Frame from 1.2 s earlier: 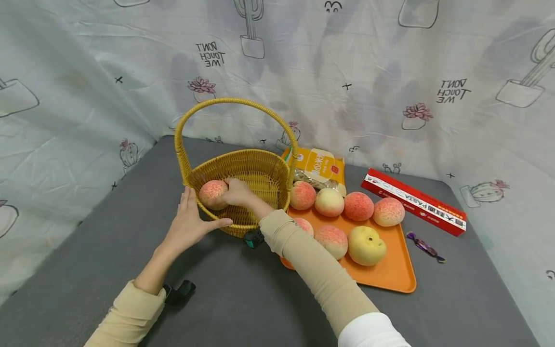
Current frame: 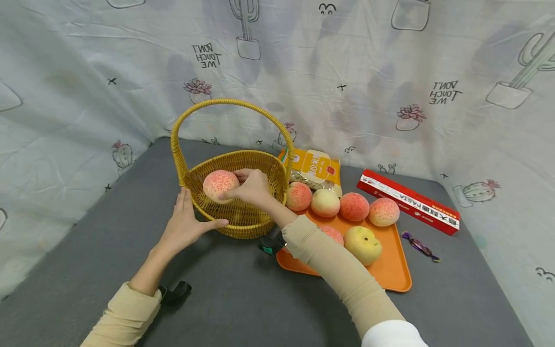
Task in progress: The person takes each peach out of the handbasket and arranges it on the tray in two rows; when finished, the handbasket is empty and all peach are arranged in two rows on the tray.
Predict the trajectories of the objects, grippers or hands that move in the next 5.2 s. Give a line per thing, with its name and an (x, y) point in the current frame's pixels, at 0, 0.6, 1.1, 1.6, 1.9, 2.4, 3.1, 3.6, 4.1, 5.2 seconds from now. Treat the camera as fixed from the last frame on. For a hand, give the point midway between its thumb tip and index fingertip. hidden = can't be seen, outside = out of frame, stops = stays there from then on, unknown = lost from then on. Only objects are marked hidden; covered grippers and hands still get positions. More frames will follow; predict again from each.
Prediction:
pink and yellow peach: (220, 186) (232, 201) (266, 203) (291, 210) (308, 215) (342, 215) (376, 218) (398, 220) (401, 231) (396, 251)
right hand: (220, 185) (233, 200) (267, 203) (295, 209) (313, 214) (348, 216) (384, 219) (407, 222) (409, 232) (403, 252)

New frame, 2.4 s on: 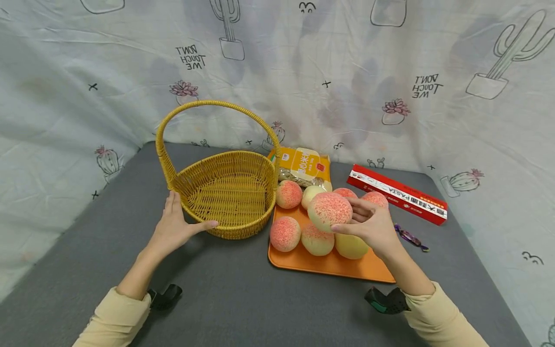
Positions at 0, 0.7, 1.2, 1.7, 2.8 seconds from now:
pink and yellow peach: (330, 211) (363, 212) (385, 213) (389, 224) (386, 244)
right hand: (336, 212) (371, 213) (394, 215) (397, 225) (392, 244)

